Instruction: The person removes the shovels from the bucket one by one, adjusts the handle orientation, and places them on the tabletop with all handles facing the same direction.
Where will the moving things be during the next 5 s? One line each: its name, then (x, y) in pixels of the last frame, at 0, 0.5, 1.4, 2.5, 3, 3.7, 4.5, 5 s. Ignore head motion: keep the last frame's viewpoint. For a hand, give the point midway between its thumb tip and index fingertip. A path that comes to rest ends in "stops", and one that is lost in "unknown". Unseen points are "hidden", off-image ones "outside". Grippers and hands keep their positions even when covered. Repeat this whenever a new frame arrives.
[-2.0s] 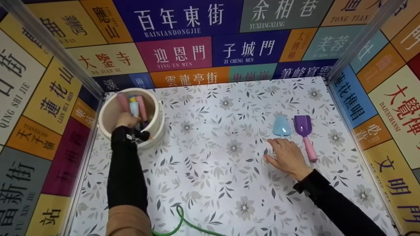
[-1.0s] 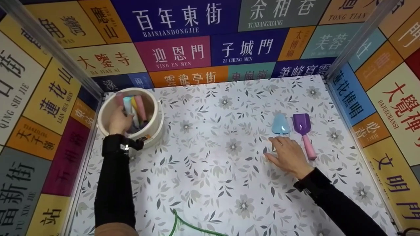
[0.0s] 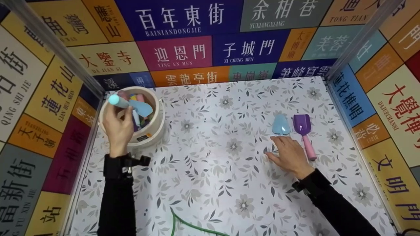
light blue toy shovel: (130, 105) (155, 115) (210, 132) (231, 133) (238, 132) (236, 135) (227, 124) (227, 125)
left hand: (132, 98) (158, 112) (211, 130) (221, 131) (226, 144) (231, 155) (229, 142) (233, 141)
right hand: (272, 142) (272, 137) (246, 121) (249, 118) (254, 115) (250, 120) (257, 106) (244, 127)

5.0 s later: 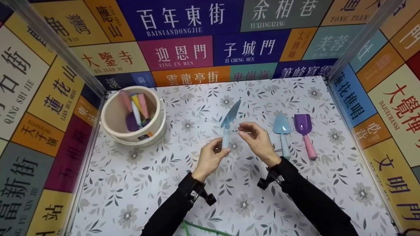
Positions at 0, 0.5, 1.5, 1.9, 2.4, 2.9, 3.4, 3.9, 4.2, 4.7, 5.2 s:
light blue toy shovel: (228, 125) (234, 128) (236, 125) (252, 116) (264, 119) (261, 126) (259, 134) stops
left hand: (234, 141) (238, 144) (238, 140) (213, 135) (188, 145) (179, 155) stops
right hand: (244, 126) (236, 129) (237, 125) (253, 116) (266, 118) (264, 125) (261, 133) (262, 136) (261, 137) (262, 137) (266, 129)

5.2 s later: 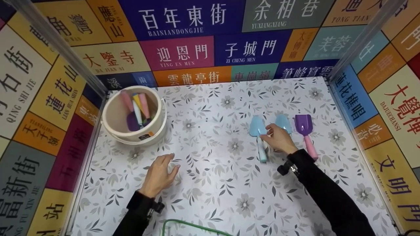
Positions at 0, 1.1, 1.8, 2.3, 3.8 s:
left hand: (180, 157) (185, 150) (136, 91) (123, 79) (132, 92)
right hand: (267, 129) (274, 143) stops

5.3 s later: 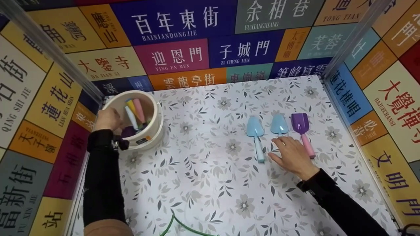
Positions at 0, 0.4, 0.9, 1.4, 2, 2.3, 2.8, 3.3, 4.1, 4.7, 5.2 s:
purple shovel with pink handle: (121, 126) (114, 123) (111, 121) (116, 121) (129, 120) (164, 122) (211, 130) (223, 132) (235, 133) (235, 140) (235, 141)
left hand: (125, 117) (116, 115) (107, 115) (107, 121) (123, 127) (155, 130) (200, 134) (211, 135) (217, 138) (232, 155) (232, 156)
right hand: (275, 144) (275, 143) (276, 143) (280, 142) (277, 140) (265, 133) (246, 119) (244, 117) (254, 115) (247, 122) (246, 124)

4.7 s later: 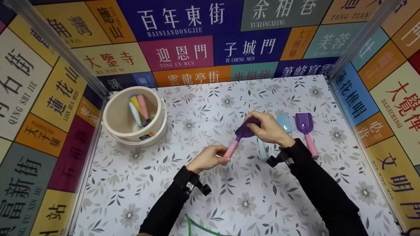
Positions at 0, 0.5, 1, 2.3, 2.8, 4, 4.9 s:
purple shovel with pink handle: (238, 138) (238, 139) (234, 134) (233, 128) (233, 129) (241, 127) (238, 138)
left hand: (235, 153) (235, 155) (234, 149) (239, 142) (240, 142) (195, 147) (180, 157)
right hand: (250, 121) (250, 122) (256, 108) (237, 128) (235, 130) (243, 127) (241, 138)

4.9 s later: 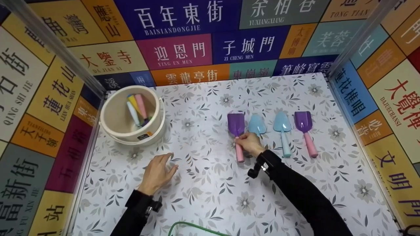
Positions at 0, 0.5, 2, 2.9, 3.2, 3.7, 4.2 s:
left hand: (179, 157) (178, 158) (179, 155) (182, 152) (178, 144) (145, 102) (136, 92)
right hand: (240, 137) (238, 139) (251, 130) (282, 142) (285, 142) stops

